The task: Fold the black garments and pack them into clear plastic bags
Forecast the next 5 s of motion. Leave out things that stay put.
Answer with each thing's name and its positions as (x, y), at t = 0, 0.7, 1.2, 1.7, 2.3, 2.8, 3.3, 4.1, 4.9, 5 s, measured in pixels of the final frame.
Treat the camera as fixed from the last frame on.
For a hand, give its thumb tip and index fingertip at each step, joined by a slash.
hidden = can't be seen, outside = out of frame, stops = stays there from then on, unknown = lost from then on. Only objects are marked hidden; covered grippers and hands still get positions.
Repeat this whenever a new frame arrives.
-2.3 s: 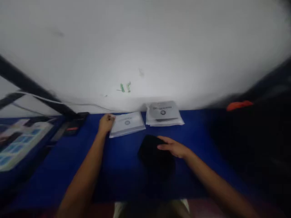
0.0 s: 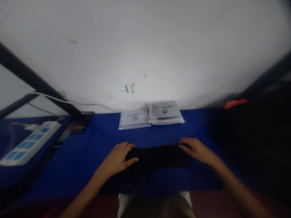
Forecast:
frosted plastic bag with logo: (165, 111) (165, 111) (165, 111) (165, 111) (165, 110) (170, 126) (158, 166) (138, 144) (151, 157) (152, 155)
black garment: (157, 157) (152, 147) (149, 146) (152, 158) (150, 160) stops
left hand: (136, 158)/(135, 149) (136, 149)/(134, 144) (136, 150)/(136, 149) (132, 187)/(134, 178) (147, 156)/(144, 135) (144, 129)/(141, 125) (152, 138)/(149, 144) (130, 124)/(130, 128) (147, 134)/(143, 140) (143, 131)/(142, 135)
right hand: (180, 146)/(179, 148) (170, 140)/(169, 141) (157, 148)/(151, 129) (183, 174)/(176, 164) (167, 119)/(167, 120) (183, 121)/(178, 120) (156, 143)/(157, 148) (159, 142)/(163, 149) (156, 160)/(155, 159) (157, 156)/(155, 156)

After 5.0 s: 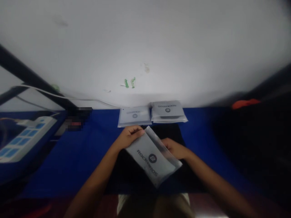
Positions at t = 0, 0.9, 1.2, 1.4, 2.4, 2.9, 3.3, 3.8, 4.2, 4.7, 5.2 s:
frosted plastic bag with logo: (153, 157) (151, 121) (146, 117) (134, 113) (134, 116) stops
black garment: hidden (166, 134) (161, 134) (160, 141) (164, 147) (163, 152) (154, 158) (161, 156) (159, 151) (158, 154) (160, 159)
left hand: (144, 131)/(142, 135) (130, 119)/(136, 120) (134, 122)/(133, 120) (123, 115)/(123, 115) (156, 139)/(155, 135) (154, 140)/(158, 134) (120, 142)/(120, 140) (149, 157)/(153, 152) (145, 130)/(146, 131) (140, 146)/(140, 144) (144, 170)/(145, 165)
right hand: (158, 158)/(156, 158) (170, 127)/(168, 122) (167, 130)/(164, 124) (166, 141)/(160, 135) (176, 140)/(173, 136) (174, 150)/(172, 141) (185, 147)/(182, 140) (184, 160)/(178, 145) (178, 129)/(176, 128) (177, 146)/(174, 141) (176, 141)/(172, 137)

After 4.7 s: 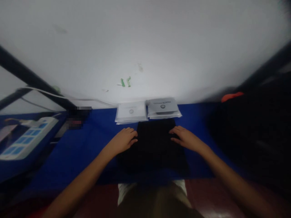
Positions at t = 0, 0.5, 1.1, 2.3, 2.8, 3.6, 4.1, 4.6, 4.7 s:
frosted plastic bag with logo: (163, 107) (163, 107) (164, 107) (150, 153) (141, 147) (149, 130) (142, 119) (132, 109) (132, 111)
black garment: hidden hidden hidden hidden hidden hidden (158, 129) (157, 137) (157, 138)
left hand: (137, 140)/(137, 138) (140, 159)/(141, 155) (151, 160)/(154, 141) (142, 127)/(141, 131) (132, 122)/(130, 127) (133, 126)/(131, 119) (123, 122)/(123, 123) (123, 112)/(122, 113) (123, 112)/(120, 109)
right hand: (172, 139)/(169, 135) (169, 133)/(166, 130) (166, 113)/(168, 114) (154, 136)/(158, 141) (159, 139)/(155, 138) (154, 133)/(151, 126) (162, 123)/(161, 120) (160, 131)/(158, 126) (161, 134)/(159, 128)

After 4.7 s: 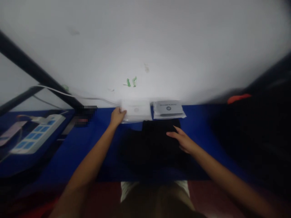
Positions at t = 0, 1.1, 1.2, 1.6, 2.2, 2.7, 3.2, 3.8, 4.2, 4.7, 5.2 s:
frosted plastic bag with logo: (169, 108) (169, 108) (169, 108) (169, 108) (169, 108) (169, 108) (169, 108) (169, 108) (167, 108) (167, 106) (170, 151)
black garment: (161, 138) (168, 145) (169, 146) (153, 146) (159, 144) (158, 145) (157, 147) (162, 149) stops
left hand: (128, 111)/(124, 109) (173, 151)/(172, 133) (168, 142)/(170, 136) (122, 139)/(126, 131) (147, 134)/(149, 134) (144, 137)/(142, 134) (140, 137)/(143, 135) (155, 152)/(158, 141) (158, 161)/(159, 135) (162, 157)/(162, 135) (146, 116)/(149, 119)
right hand: (166, 133)/(164, 128) (177, 132)/(172, 133) (175, 136)/(171, 135) (182, 137)/(179, 135) (185, 141)/(178, 136) (176, 133)/(174, 128) (181, 138)/(179, 136) (179, 120)/(179, 121) (179, 118)/(176, 112) (177, 112)/(174, 108) (171, 126)/(167, 128)

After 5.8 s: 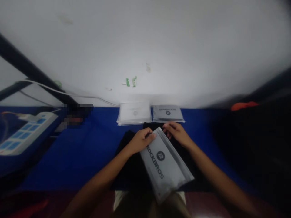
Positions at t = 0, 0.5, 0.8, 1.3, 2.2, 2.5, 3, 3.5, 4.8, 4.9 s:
frosted plastic bag with logo: (164, 162) (163, 164) (144, 142) (150, 149) (163, 127) (153, 119) (141, 109) (137, 112) stops
black garment: hidden hidden hidden hidden hidden (169, 131) (165, 137) (163, 142) (162, 154) (157, 156)
left hand: (156, 135)/(152, 139) (156, 135)/(153, 140) (137, 121)/(135, 127) (142, 126)/(140, 130) (153, 145)/(150, 146) (134, 118)/(131, 123) (131, 111)/(130, 110) (138, 118)/(133, 111) (147, 141)/(151, 140) (134, 139)/(136, 139)
right hand: (164, 125)/(164, 129) (159, 133)/(162, 137) (162, 141)/(165, 143) (163, 141)/(160, 139) (169, 128)/(168, 125) (172, 125)/(172, 122) (171, 131)/(167, 123) (170, 138)/(166, 130) (182, 158)/(174, 142) (184, 155)/(175, 141)

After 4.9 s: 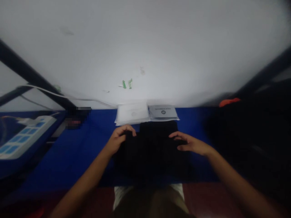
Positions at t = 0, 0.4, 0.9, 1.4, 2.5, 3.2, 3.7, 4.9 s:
frosted plastic bag with logo: (163, 113) (163, 113) (163, 113) (163, 113) (163, 112) (162, 134) (161, 163) (147, 153)
left hand: (131, 135)/(133, 136) (128, 142)/(131, 136) (141, 132)/(141, 131) (143, 143)/(141, 139) (148, 158)/(154, 144) (146, 139)/(148, 134) (151, 133)/(148, 138) (138, 127)/(136, 132)
right hand: (177, 149)/(170, 137) (176, 155)/(169, 137) (178, 135)/(176, 134) (168, 142)/(167, 137) (176, 117)/(177, 118) unknown

